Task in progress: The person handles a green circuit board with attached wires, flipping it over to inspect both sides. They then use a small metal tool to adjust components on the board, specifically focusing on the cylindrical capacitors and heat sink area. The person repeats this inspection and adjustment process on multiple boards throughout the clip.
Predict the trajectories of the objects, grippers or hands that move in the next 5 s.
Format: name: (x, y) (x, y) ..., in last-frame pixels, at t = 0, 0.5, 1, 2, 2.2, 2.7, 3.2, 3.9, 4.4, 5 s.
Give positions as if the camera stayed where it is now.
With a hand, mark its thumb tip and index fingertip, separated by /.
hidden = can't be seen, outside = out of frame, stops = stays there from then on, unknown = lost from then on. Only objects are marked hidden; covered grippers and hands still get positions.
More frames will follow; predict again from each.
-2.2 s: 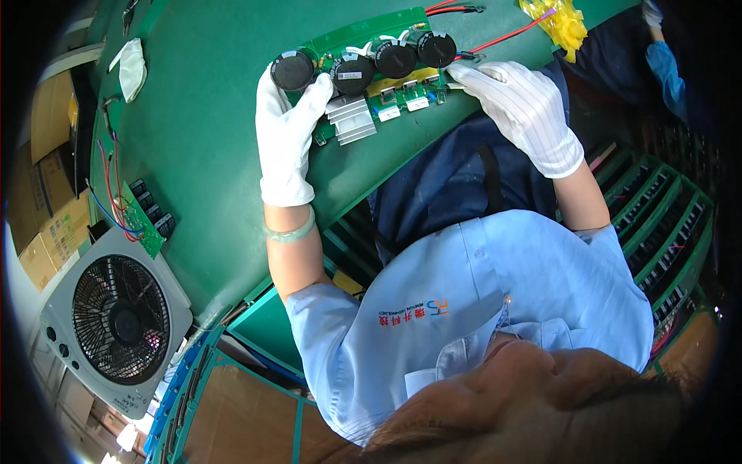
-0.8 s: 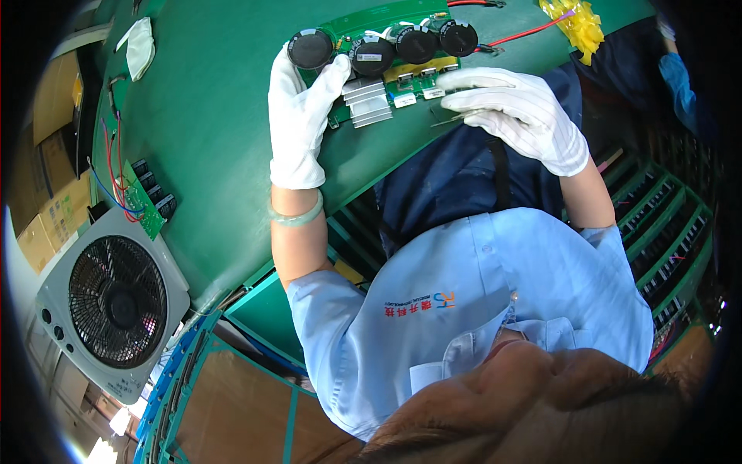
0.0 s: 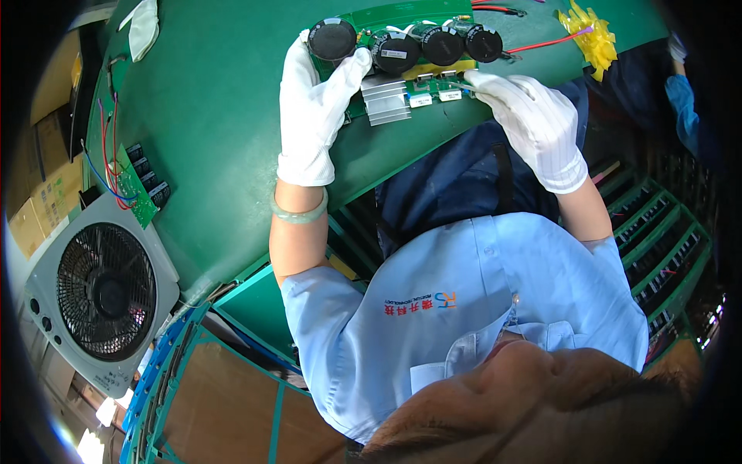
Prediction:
small flat metal blade tool: (465, 87) (470, 85) (455, 118) (487, 119) (489, 135) (493, 67) (495, 63) (499, 70) (518, 136) (577, 82)
strip of yellow tape: (438, 68) (438, 68) (438, 68) (438, 68) (438, 68) (438, 68) (438, 68) (444, 78) (458, 132) hidden
left hand: (367, 55)/(337, 32) (366, 57)/(336, 31) (365, 59)/(337, 33) (364, 64)/(322, 36) (361, 67)/(315, 39) (358, 64)/(329, 37) (360, 63)/(330, 36) (361, 65)/(330, 37) (364, 60)/(335, 35) (354, 53)/(343, 37)
right hand: (501, 100)/(481, 79) (502, 97)/(476, 78) (471, 121)/(466, 111) (494, 131)/(493, 119) (498, 143)/(490, 136) (505, 77)/(504, 55) (508, 74)/(509, 56) (479, 78)/(499, 72) (504, 139)/(519, 133) (606, 68)/(623, 81)

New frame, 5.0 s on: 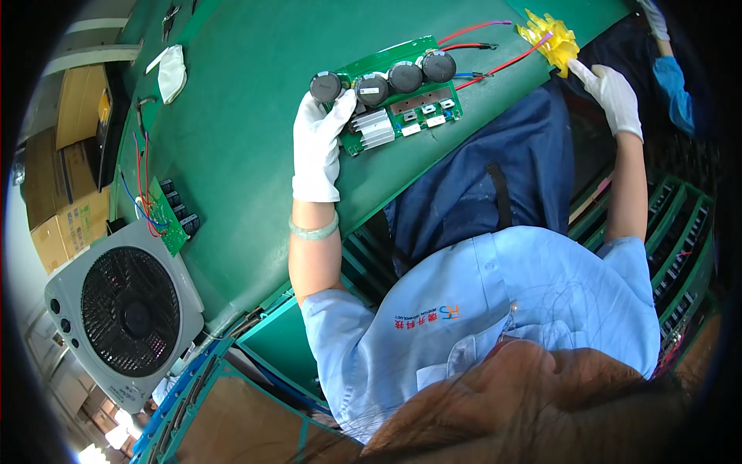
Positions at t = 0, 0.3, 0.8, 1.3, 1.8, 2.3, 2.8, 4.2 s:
green circuit board with capacitors and wires: (394, 96) (383, 89) (332, 72) (374, 84) (378, 85) (380, 87) (378, 81) (390, 67)
small flat metal blade tool: (543, 85) (559, 65) (462, 37) (491, 39) (488, 41) (488, 42) (486, 41) (474, 30)
left hand: (353, 94)/(344, 83) (328, 94)/(325, 83) (271, 99)/(285, 85) (316, 90)/(319, 84) (327, 96)/(322, 85) (329, 97)/(324, 85) (328, 95)/(313, 81) (339, 110)/(331, 96)
right hand: (577, 68)/(596, 75) (553, 77)/(548, 61) (445, 52)/(428, 44) (469, 46)/(448, 49) (464, 49)/(444, 53) (464, 52)/(444, 53) (462, 52)/(442, 53) (445, 49)/(443, 47)

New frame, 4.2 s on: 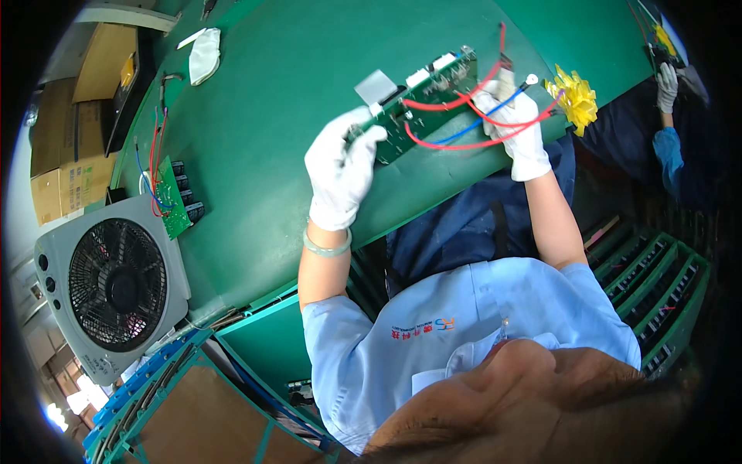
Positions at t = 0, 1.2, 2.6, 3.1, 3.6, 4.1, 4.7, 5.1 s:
green circuit board with capacitors and wires: (423, 102) (406, 123) (402, 114) stops
small flat metal blade tool: (506, 80) (505, 99) (504, 91) (485, 83) (486, 85) (489, 95) stops
left hand: (370, 135)/(366, 119) (338, 118)/(339, 110) (320, 99)/(340, 105) (306, 116)/(283, 97) (336, 122)/(323, 87) (342, 120)/(342, 85) (331, 110)/(341, 88) (349, 113)/(348, 87)
right hand: (476, 93)/(474, 90) (480, 120)/(473, 110) (478, 107)/(471, 102) (471, 102)/(468, 83) (473, 105)/(465, 85) (473, 109)/(465, 85) stops

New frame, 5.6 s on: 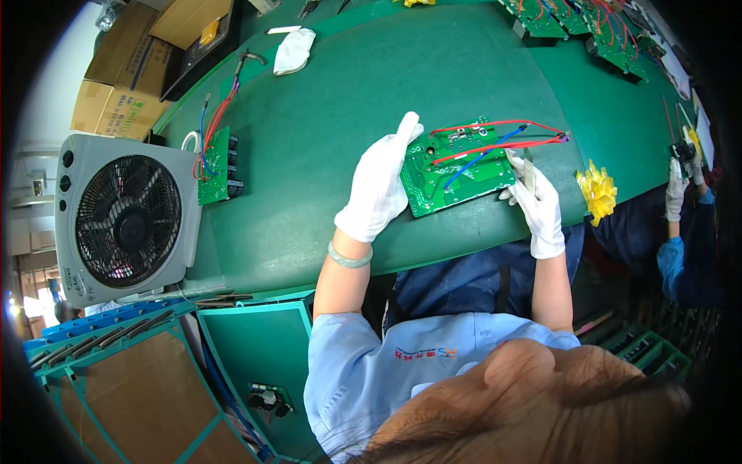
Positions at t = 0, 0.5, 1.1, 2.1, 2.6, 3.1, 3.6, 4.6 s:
green circuit board with capacitors and wires: (457, 166) (458, 166) (456, 164) (430, 119) (433, 122) (434, 123) (426, 124) (426, 124)
small flat metal blade tool: (529, 173) (533, 174) (530, 161) (482, 89) (482, 83) (482, 82) (489, 88) (489, 88)
left hand: (413, 169)/(411, 117) (413, 169)/(411, 118) (412, 161)/(411, 142) (395, 145)/(389, 138) (400, 156)/(399, 142) (402, 157)/(401, 142) (384, 143)/(390, 136) (378, 143)/(384, 132)
right hand: (513, 184)/(511, 160) (517, 187)/(512, 162) (516, 176)/(511, 149) (470, 97)/(468, 86) (474, 104)/(469, 97) stops

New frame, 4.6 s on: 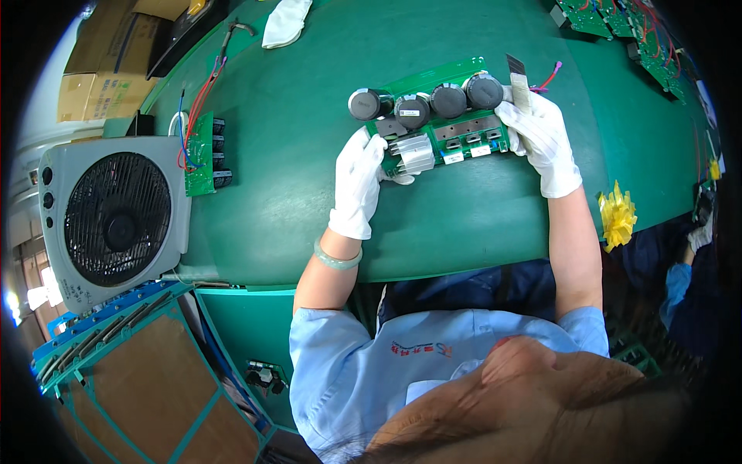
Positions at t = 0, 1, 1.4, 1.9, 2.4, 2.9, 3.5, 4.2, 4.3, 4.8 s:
green circuit board with capacitors and wires: (438, 119) (442, 119) (438, 121) (432, 118) (433, 115) (433, 115) (433, 116) (433, 119) (432, 119) (387, 94)
small flat metal blade tool: (519, 85) (515, 77) (517, 80) (514, 85) (514, 87) (514, 85) (515, 87) (516, 95) (518, 95) (636, 106)
left hand: (379, 139)/(387, 122) (382, 137)/(397, 124) (388, 134)/(398, 121) (385, 134)/(395, 123) (386, 135)/(389, 119) (385, 134)/(391, 119) (384, 134)/(388, 118) (381, 143)/(385, 119) (379, 144)/(387, 120) (333, 137)/(336, 111)
right hand: (498, 104)/(489, 93) (498, 98)/(497, 101) (499, 100)/(489, 92) (497, 106)/(486, 92) (496, 105)/(484, 96) (497, 106)/(485, 98) (498, 108)/(484, 99) (497, 115)/(487, 111) (496, 116)/(486, 111) (624, 84)/(612, 69)

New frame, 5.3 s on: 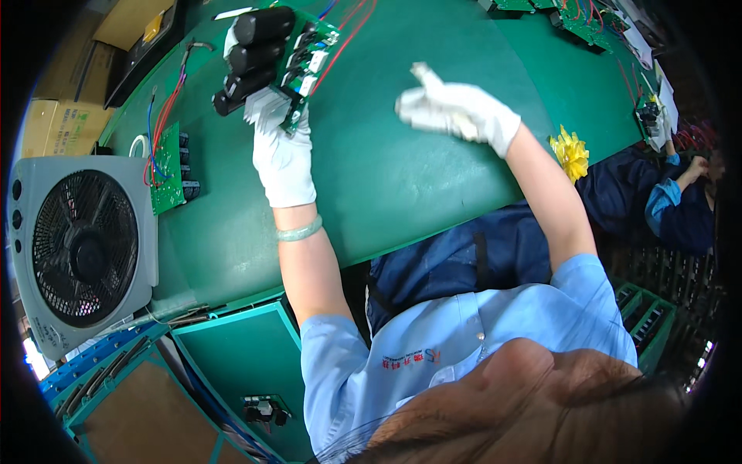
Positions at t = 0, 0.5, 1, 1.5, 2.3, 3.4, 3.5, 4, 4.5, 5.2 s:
green circuit board with capacitors and wires: (290, 64) (360, 81) (395, 97) (392, 99) (392, 96) (339, 87) stops
small flat metal blade tool: (427, 78) (517, 59) (451, 60) (452, 58) (461, 63) (409, 93) (410, 93) (401, 94) stops
left hand: (296, 111)/(281, 98) (320, 107)/(321, 91) (359, 111)/(359, 96) (346, 112)/(354, 100) (345, 119)/(349, 99) (317, 115)/(294, 105) (316, 115)/(294, 104) (314, 118)/(294, 104) stops
right hand: (429, 83)/(410, 97) (502, 64)/(477, 53) (444, 71)/(435, 76) (442, 70)/(430, 72) (450, 69)/(432, 70) (420, 102)/(421, 102) (422, 101)/(424, 103) (411, 100)/(420, 111) stops

